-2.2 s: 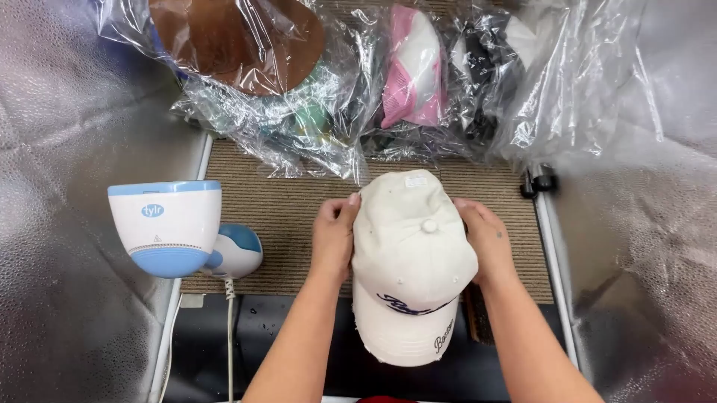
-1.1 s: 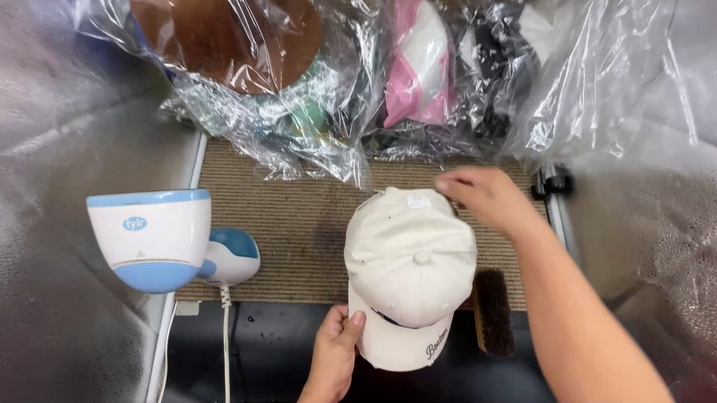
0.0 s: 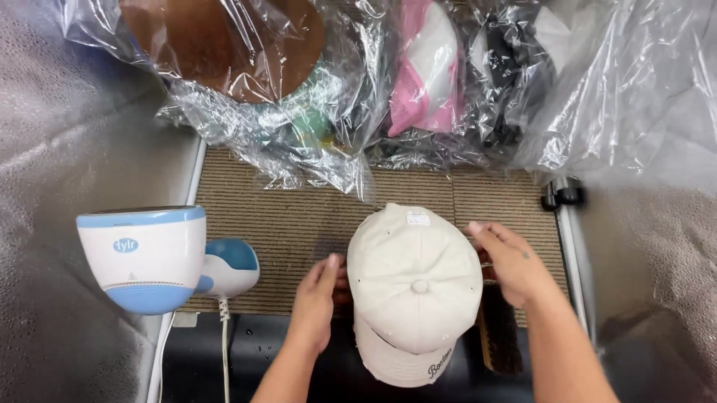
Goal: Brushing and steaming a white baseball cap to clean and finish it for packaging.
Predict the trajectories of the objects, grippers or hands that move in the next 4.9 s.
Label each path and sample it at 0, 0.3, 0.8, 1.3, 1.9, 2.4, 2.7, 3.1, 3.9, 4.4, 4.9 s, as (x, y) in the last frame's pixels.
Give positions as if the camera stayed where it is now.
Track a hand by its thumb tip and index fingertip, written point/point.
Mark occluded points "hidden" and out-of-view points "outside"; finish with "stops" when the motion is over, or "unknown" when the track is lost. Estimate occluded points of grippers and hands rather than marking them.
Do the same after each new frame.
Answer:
white baseball cap: (413, 293) (410, 291) (407, 293) (405, 286) (406, 287) (403, 289) (408, 293) (405, 287) (397, 299) stops
wooden bristle brush: (500, 330) (500, 330) (500, 330) (500, 330) (500, 330) (500, 330) (500, 330) (498, 341) (420, 287) (427, 214) (440, 234)
left hand: (333, 258)/(349, 261) (344, 237)/(354, 256) (327, 220)/(344, 242) (349, 217)/(352, 241) (347, 223)/(358, 244) (374, 348)/(365, 339) (376, 342)/(368, 350) (375, 343)/(367, 349) (449, 355)/(431, 318) (447, 343)/(432, 317) (441, 343)/(428, 317)
right hand: (472, 225)/(463, 232) (462, 231)/(455, 239) (462, 225)/(452, 240) (456, 229)/(448, 241) (453, 229)/(450, 238) (411, 207)/(405, 210) (422, 205)/(417, 208) (478, 298)/(492, 265) (437, 276)/(418, 242) (429, 194)/(425, 174) (438, 204)/(436, 196)

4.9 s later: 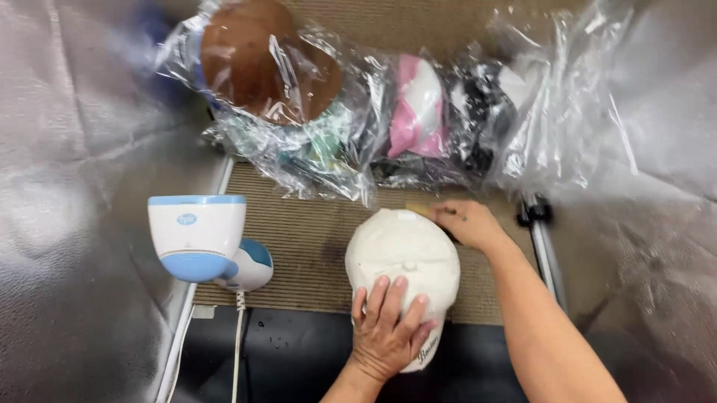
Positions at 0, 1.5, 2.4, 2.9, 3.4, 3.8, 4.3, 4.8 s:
wooden bristle brush: (431, 214) (410, 227) (443, 234) (476, 281) (486, 295) (481, 274) (450, 223) (459, 233)
left hand: (435, 324)/(424, 299) (431, 324)/(422, 301) (410, 268)/(396, 242) (408, 250)/(393, 243) (395, 237)/(397, 217) (393, 237)/(395, 219) (387, 232)/(384, 213) (383, 232)/(381, 212)
right hand: (431, 214)/(429, 211) (416, 237)/(406, 215) (449, 248)/(451, 233) (482, 290)/(484, 271) (487, 311)/(503, 285) (477, 303)/(487, 274) (455, 225)/(454, 212) (461, 233)/(462, 233)

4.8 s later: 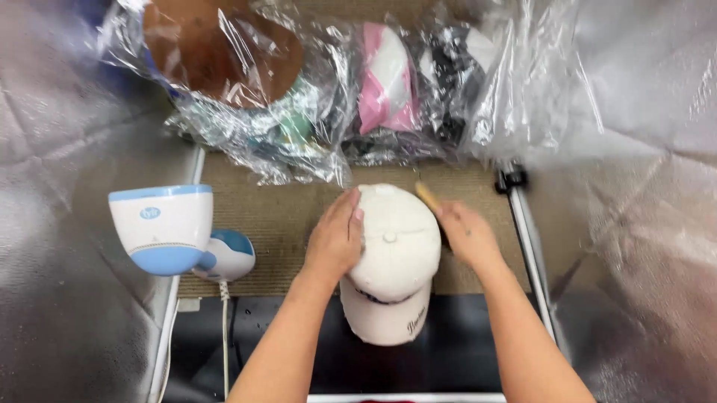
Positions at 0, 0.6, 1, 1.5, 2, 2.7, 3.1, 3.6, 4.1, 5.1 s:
wooden bristle brush: (432, 206) (447, 220) (414, 210) (349, 178) (346, 184) (313, 225) (320, 264) (323, 255) (389, 233) (389, 181)
left hand: (358, 210)/(356, 191) (358, 211)/(356, 191) (400, 232)/(399, 198) (350, 185)/(355, 166) (354, 188)/(336, 195) (320, 237)/(306, 216) (325, 273)/(310, 254) (331, 270)/(309, 243) (397, 261)/(395, 227) (393, 192)/(398, 172)
right hand: (437, 205)/(440, 206) (455, 220)/(454, 208) (416, 221)/(440, 183) (373, 295)/(384, 271) (370, 298)/(384, 274) (399, 259)/(399, 238) (381, 201)/(377, 182) (388, 198)/(388, 183) (402, 192)/(393, 191) (378, 285)/(400, 253)

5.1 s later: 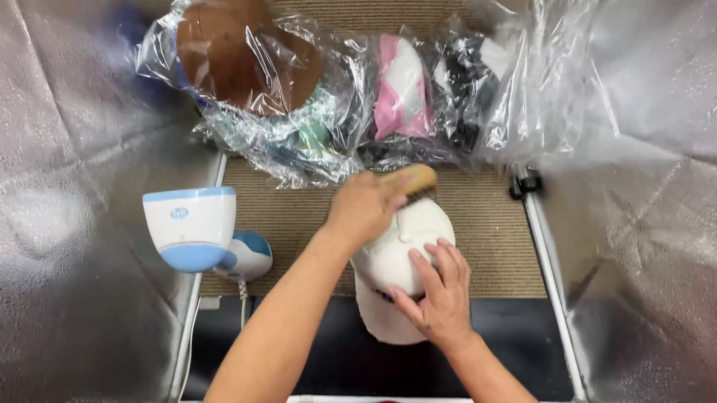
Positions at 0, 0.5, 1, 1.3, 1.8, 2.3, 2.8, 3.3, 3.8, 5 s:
wooden bristle brush: (401, 186) (383, 190) (338, 234) (327, 265) (360, 275) (329, 265) (338, 256) (418, 356) (379, 311) (372, 309)
left hand: (405, 196)/(410, 177) (376, 191)/(367, 187) (345, 257)/(327, 223) (340, 280)/(315, 255) (370, 297)/(332, 265) (340, 279)/(310, 259) (348, 281)/(309, 248) (395, 355)/(406, 333) (360, 310)/(365, 301) (347, 296)/(360, 292)
right hand: (391, 287)/(413, 256) (391, 290)/(411, 259) (438, 241)/(435, 234) (378, 199)/(375, 189) (381, 196)/(378, 189) stops

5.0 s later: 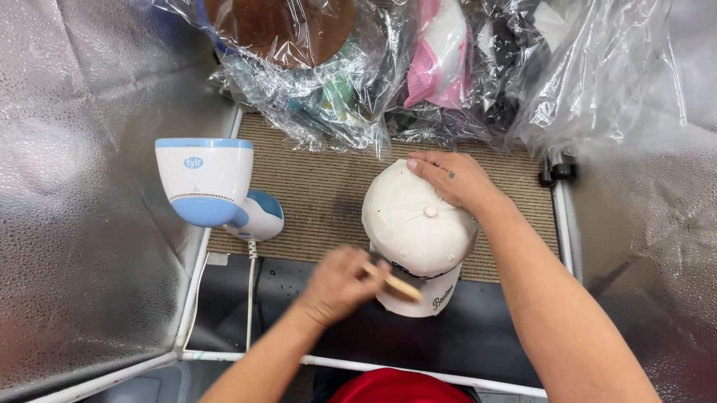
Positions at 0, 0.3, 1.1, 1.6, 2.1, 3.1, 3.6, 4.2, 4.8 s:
wooden bristle brush: (389, 280) (451, 290) (355, 255) (459, 250) (484, 215) (425, 285) (497, 272) (455, 280) (428, 303)
left hand: (364, 264)/(378, 262) (442, 304)/(431, 266) (363, 282)/(328, 243) (412, 163)/(416, 143) (433, 163)/(432, 156) stops
right hand: (412, 159)/(411, 155) (413, 161)/(412, 157) (427, 185)/(433, 154) (444, 284)/(452, 254) (482, 232)/(493, 209) (430, 301)/(436, 278) (484, 286)/(500, 281) (465, 285)/(463, 276) (427, 322)/(438, 289)

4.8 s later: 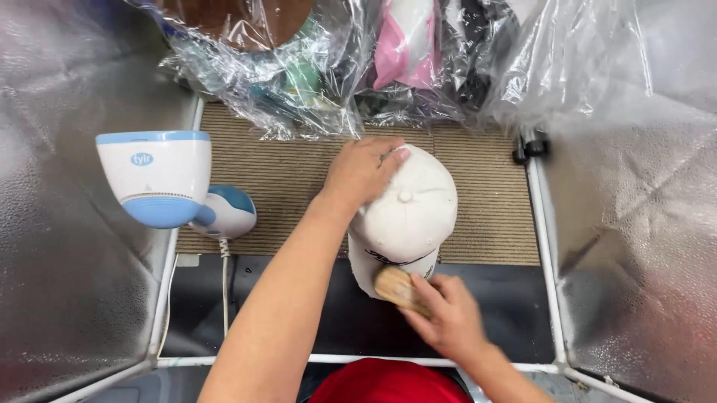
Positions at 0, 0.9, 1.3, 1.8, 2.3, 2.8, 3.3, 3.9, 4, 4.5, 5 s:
wooden bristle brush: (406, 291) (444, 173) (449, 173) (480, 167) (417, 148) (482, 192) (502, 239) (519, 222) stops
left hand: (406, 150)/(403, 143) (393, 143)/(396, 144) (381, 141)/(387, 143) (384, 141)/(388, 144) (377, 140)/(374, 139) (367, 144)/(363, 156) (363, 139)/(356, 145) (350, 152)/(332, 167) (357, 151)/(339, 166) (346, 169)/(338, 178) (339, 234)/(349, 246)
right hand: (406, 309)/(415, 276) (452, 194)/(464, 174) (454, 192)/(455, 171) (469, 192)/(482, 171) (417, 176)/(415, 154) (474, 208)/(470, 196) (511, 238)/(504, 239) (452, 198)/(454, 208) (463, 199)/(456, 204) (458, 195)/(439, 197) (413, 138)/(424, 157)

